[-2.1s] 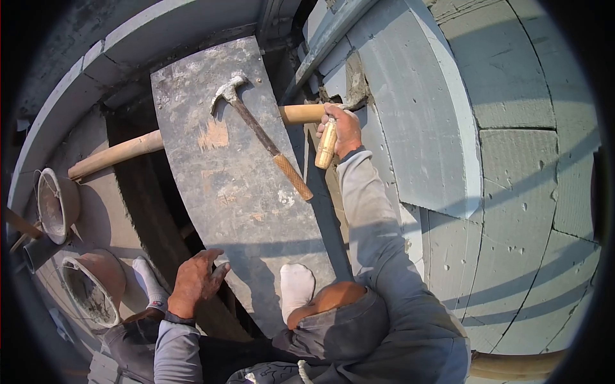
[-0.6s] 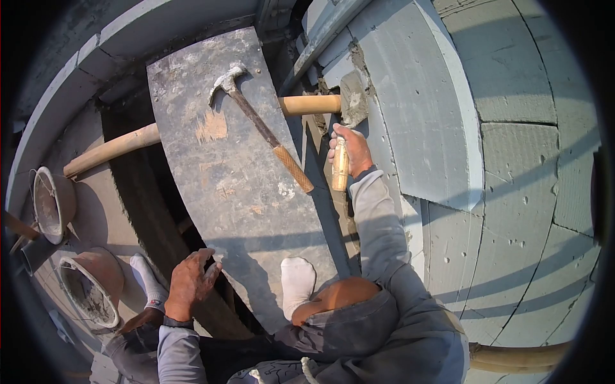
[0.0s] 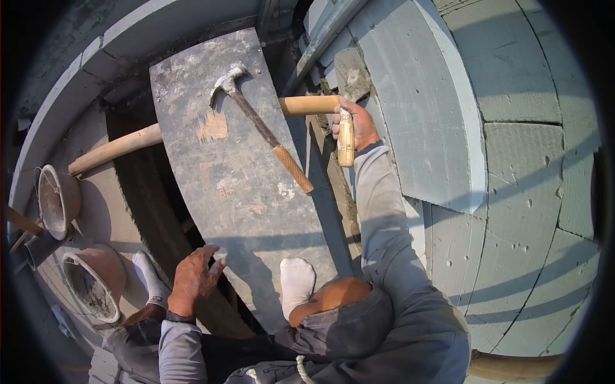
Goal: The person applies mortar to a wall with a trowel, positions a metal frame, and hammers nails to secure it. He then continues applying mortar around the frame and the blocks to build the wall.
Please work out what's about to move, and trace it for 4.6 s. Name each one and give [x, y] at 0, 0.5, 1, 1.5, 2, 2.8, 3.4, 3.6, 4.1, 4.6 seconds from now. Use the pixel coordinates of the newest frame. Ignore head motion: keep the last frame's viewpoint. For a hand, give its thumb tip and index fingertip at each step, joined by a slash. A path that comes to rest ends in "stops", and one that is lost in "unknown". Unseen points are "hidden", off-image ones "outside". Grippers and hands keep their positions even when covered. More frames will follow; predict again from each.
trowel with wooden handle: [350, 100] [351, 126] [360, 121] [352, 138] [351, 92] [361, 105] [367, 145] [367, 147] [360, 164] [357, 147]
right hand: [341, 97]/[338, 108] [337, 131]/[337, 143] [350, 124]/[348, 134] [336, 147]/[338, 156] [334, 109]/[344, 108] [344, 117]/[352, 120] [352, 155]/[359, 158] [350, 162]/[362, 161] [345, 176]/[349, 180] [342, 156]/[345, 161]

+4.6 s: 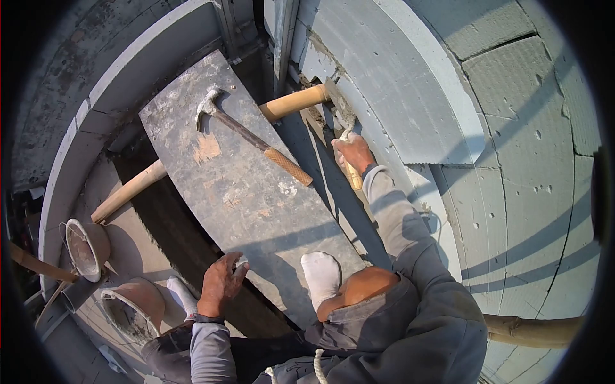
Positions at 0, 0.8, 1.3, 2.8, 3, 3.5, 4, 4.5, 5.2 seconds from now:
trowel with wooden handle: [346, 129] [342, 140] [346, 134] [418, 224] [416, 212] [380, 249] [423, 223] [399, 224] [428, 245]
left hand: [245, 267]/[238, 255] [245, 267]/[239, 258] [246, 264]/[239, 255] [255, 262]/[250, 249] stops
right hand: [333, 142]/[339, 145] [327, 152]/[334, 160] [329, 143]/[339, 144] [410, 235]/[400, 240] [410, 215]/[400, 224] [373, 265]/[372, 272] [398, 225]/[410, 226] [386, 232]/[395, 226] [423, 268]/[430, 259]

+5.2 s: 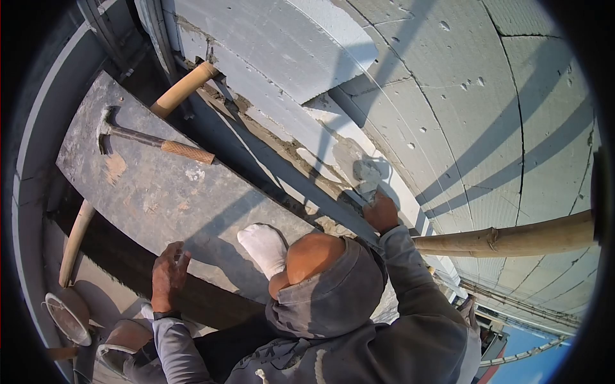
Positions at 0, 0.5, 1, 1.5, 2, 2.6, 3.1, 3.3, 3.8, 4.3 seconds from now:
trowel with wooden handle: [363, 180] [342, 156] [233, 104] [234, 89] [236, 101] [239, 95] [233, 90] [232, 90] [239, 98] [244, 88]
left hand: [187, 254]/[180, 244] [187, 256]/[179, 245] [182, 267]/[174, 259] [184, 268]/[179, 263] [187, 268]/[181, 262] [185, 273]/[179, 267] [186, 273]/[180, 266] [186, 273]/[179, 266] [185, 275]/[179, 269] [186, 270]/[180, 264]
right hand: [366, 206]/[372, 194] [345, 180]/[351, 165] [227, 128]/[238, 120] [224, 114]/[229, 115] [222, 124]/[232, 123] [226, 118]/[239, 112] [225, 116]/[239, 107] [219, 115]/[228, 114] [219, 122]/[227, 126] [225, 111]/[240, 108]

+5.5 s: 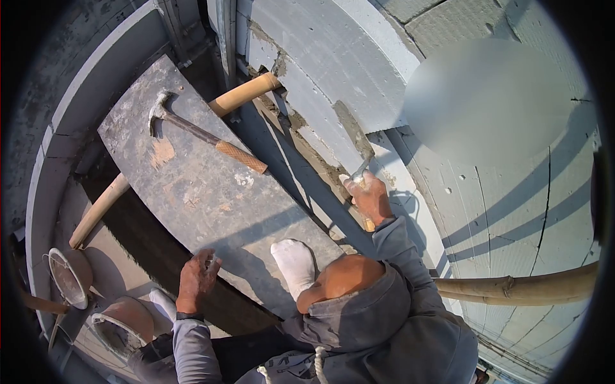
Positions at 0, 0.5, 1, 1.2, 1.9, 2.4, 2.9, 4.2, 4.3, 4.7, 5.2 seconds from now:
trowel with wooden handle: [363, 161] [369, 163] [366, 167] [359, 167] [375, 211] [374, 196] [342, 190] [289, 170] [269, 181] [85, 341] hidden
left hand: [218, 262]/[212, 252] [219, 262]/[212, 252] [220, 261]/[212, 252] [221, 262]/[213, 253] [221, 258]/[215, 247] [219, 258]/[213, 245] [203, 254]/[197, 245] outside outside outside unknown
right hand: [348, 183]/[360, 175] [347, 185]/[358, 182] [347, 188]/[359, 184] [342, 186]/[355, 181] [358, 235]/[358, 236] [360, 223]/[369, 214] [331, 225]/[343, 208] [305, 214]/[318, 204] [294, 240]/[309, 228] outside unknown

